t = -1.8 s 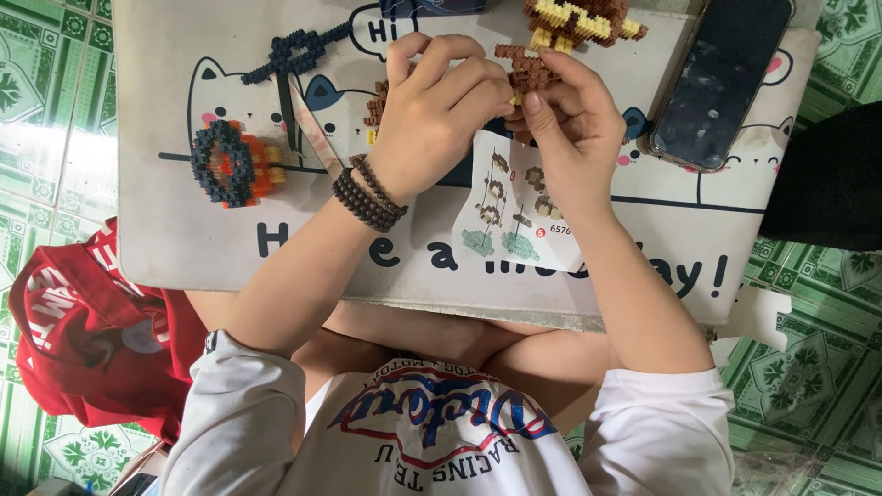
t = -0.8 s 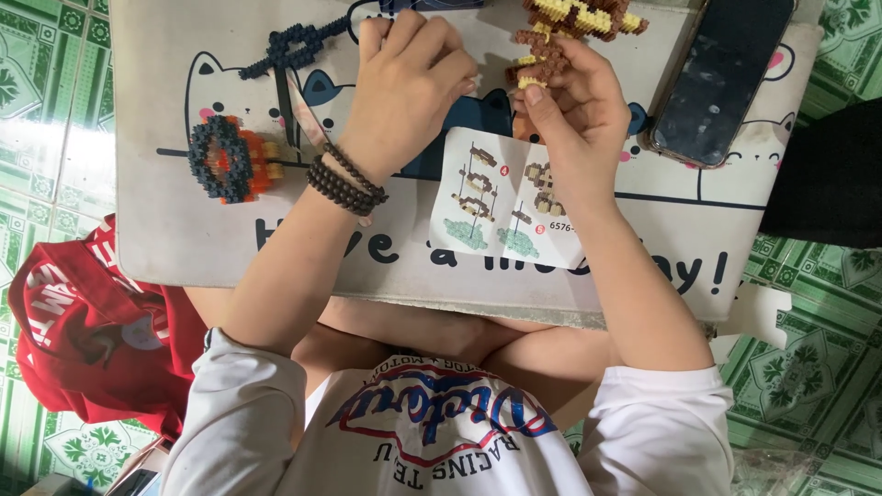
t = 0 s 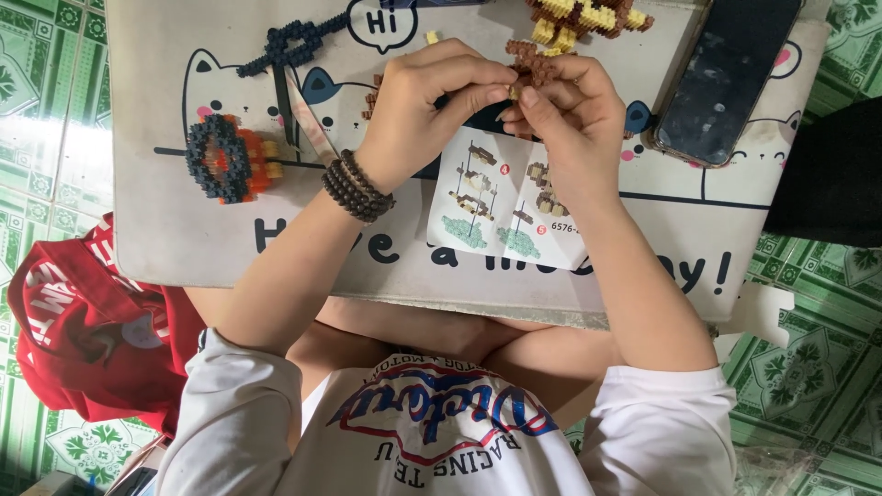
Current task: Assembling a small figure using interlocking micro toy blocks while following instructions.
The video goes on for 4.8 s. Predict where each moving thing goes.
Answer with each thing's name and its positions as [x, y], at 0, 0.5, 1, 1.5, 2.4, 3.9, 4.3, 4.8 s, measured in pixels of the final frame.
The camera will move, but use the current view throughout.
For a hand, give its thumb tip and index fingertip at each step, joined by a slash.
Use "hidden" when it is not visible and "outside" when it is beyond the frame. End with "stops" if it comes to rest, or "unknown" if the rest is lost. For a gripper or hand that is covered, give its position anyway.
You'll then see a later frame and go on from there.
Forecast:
brown and yellow partial block assembly: [528, 72] [529, 70] [531, 70] [533, 69] [531, 68] [536, 81] stops
tiny yellow brick: [513, 94] [515, 95] [518, 97] [519, 96] [518, 94] [497, 77] [508, 92] [504, 97]
left hand: [505, 89]/[512, 77] [511, 93]/[521, 84] [511, 91]/[521, 84] [510, 91]/[520, 84] [513, 96]/[520, 79] [488, 73]/[482, 79] [500, 91]/[513, 88] [504, 97]/[520, 85]

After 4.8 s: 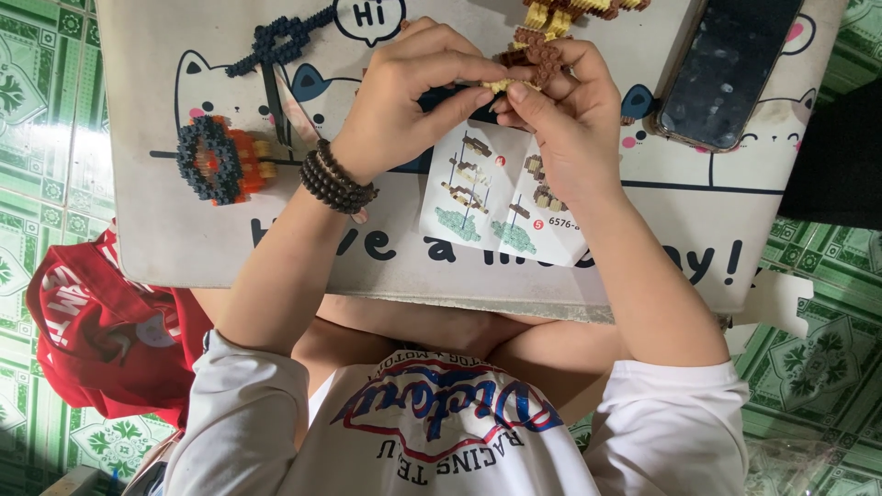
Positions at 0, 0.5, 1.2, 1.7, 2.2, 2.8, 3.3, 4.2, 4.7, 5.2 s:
brown and yellow partial block assembly: [532, 63] [532, 63] [532, 65] [530, 67] [530, 65] [529, 63] [549, 46] [526, 70] stops
left hand: [492, 87]/[507, 73] [492, 85]/[503, 81] [492, 87]/[502, 85] [491, 86]/[500, 87] [496, 87]/[504, 82] [480, 149]/[480, 119] [480, 125]/[466, 129] [426, 91]/[438, 86] [398, 46]/[402, 52] [451, 54]/[453, 58]
right hand: [514, 88]/[531, 56] [512, 90]/[532, 59] [512, 90]/[532, 59] [509, 92]/[533, 58] [511, 87]/[531, 58] [514, 84]/[539, 55] [541, 73]/[575, 14] [503, 95]/[509, 58] [493, 105]/[509, 61] [497, 101]/[510, 56]

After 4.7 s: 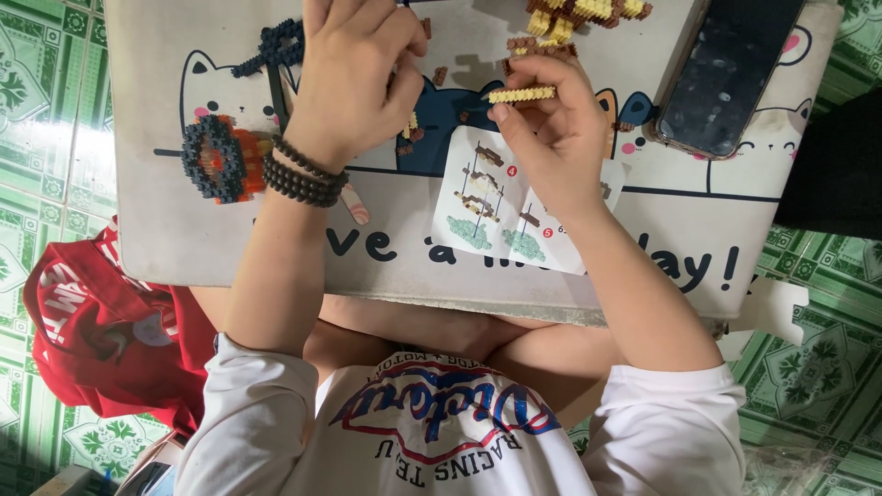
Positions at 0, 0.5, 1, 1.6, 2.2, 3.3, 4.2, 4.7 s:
left hand: [403, 49]/[408, 55] [456, 58]/[458, 62] [471, 68]/[471, 78] [484, 79]/[480, 91] [490, 98]/[488, 87] [489, 87]/[493, 90] [486, 84]/[484, 88] [486, 84]/[484, 88]
right hand: [496, 108]/[513, 65] [501, 104]/[514, 61] [496, 104]/[539, 34] [493, 105]/[537, 25] [494, 104]/[537, 25] [495, 105]/[526, 44] [493, 107]/[520, 48] [496, 106]/[521, 52]

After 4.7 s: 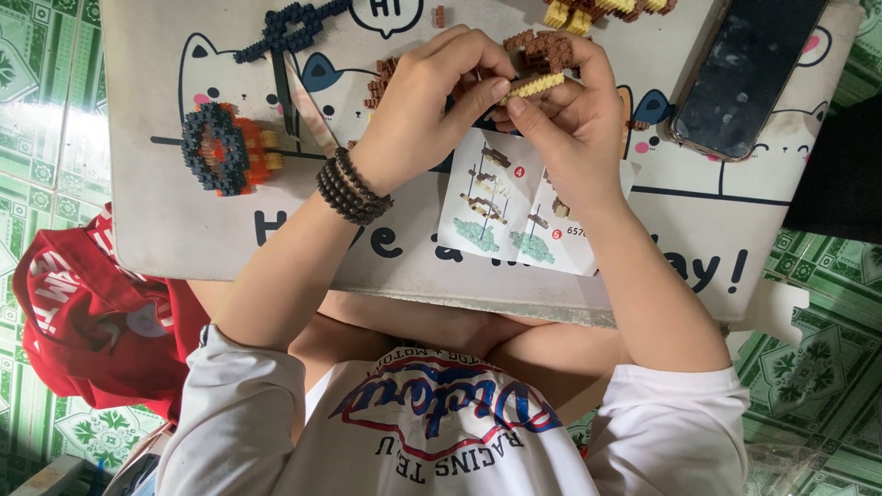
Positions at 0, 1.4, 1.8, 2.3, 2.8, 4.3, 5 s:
brown and yellow partial block assembly: [537, 65] [531, 69] [530, 71] [532, 67] [539, 67] [549, 66] [557, 56]
left hand: [504, 78]/[502, 82] [497, 84]/[493, 87] [497, 86]/[491, 88] [499, 79]/[496, 85] [513, 87]/[499, 89] [509, 83]/[501, 42] [481, 124]/[525, 27]
right hand: [513, 101]/[540, 45] [503, 105]/[535, 48] [502, 108]/[535, 50] [506, 103]/[538, 47] [509, 101]/[542, 47] [521, 93]/[537, 79] [534, 79]/[566, 45]

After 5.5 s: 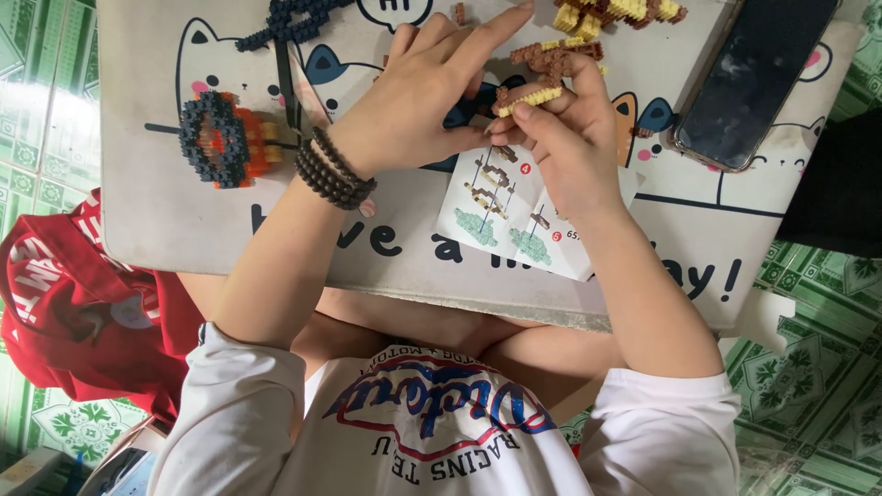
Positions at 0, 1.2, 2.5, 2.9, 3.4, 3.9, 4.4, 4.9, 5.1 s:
brown and yellow partial block assembly: [542, 77] [563, 72] [559, 77] [556, 78] stops
left hand: [487, 124]/[523, 17] [442, 110]/[426, 115] [509, 83]/[510, 53] [502, 87]/[503, 26] [502, 89]/[498, 25] [503, 84]/[496, 25] [502, 86]/[491, 38] [505, 86]/[492, 30] [507, 85]/[493, 31]
right hand: [517, 105]/[533, 71] [526, 99]/[543, 68] [522, 109]/[529, 82] [516, 113]/[522, 88] [514, 112]/[515, 93] stops

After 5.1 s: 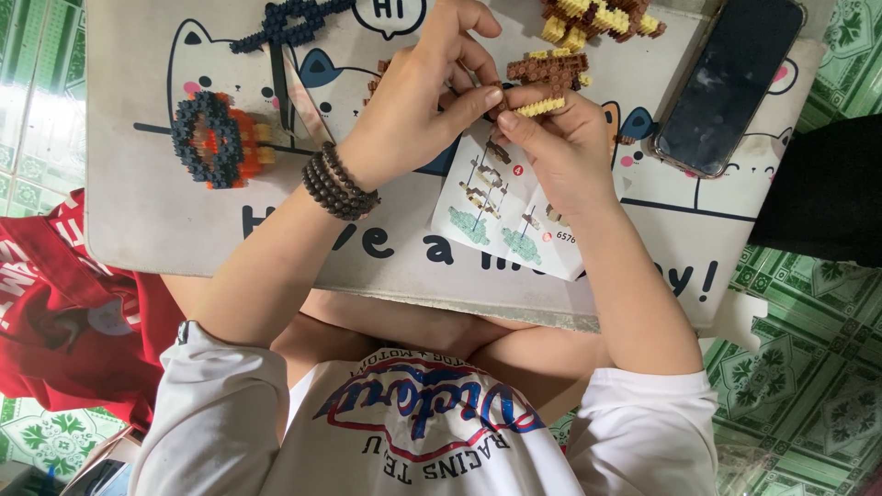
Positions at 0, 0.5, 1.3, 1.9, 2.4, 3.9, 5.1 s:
brown and yellow partial block assembly: [542, 85] [544, 85] [529, 92] [525, 101] [530, 97] stops
tiny brown brick: hidden hidden [451, 24] [508, 81] hidden hidden hidden
left hand: [499, 91]/[487, 39] [499, 88]/[493, 47] [434, 29]/[438, 2] [505, 82]/[516, 66] [502, 86]/[509, 92] [503, 95]/[508, 85] [504, 99]/[510, 82]
right hand: [504, 118]/[503, 101] [507, 119]/[507, 101] [500, 118]/[528, 57] [529, 97]/[526, 68] [527, 99]/[529, 64] [523, 106]/[555, 50] [525, 104]/[558, 55]

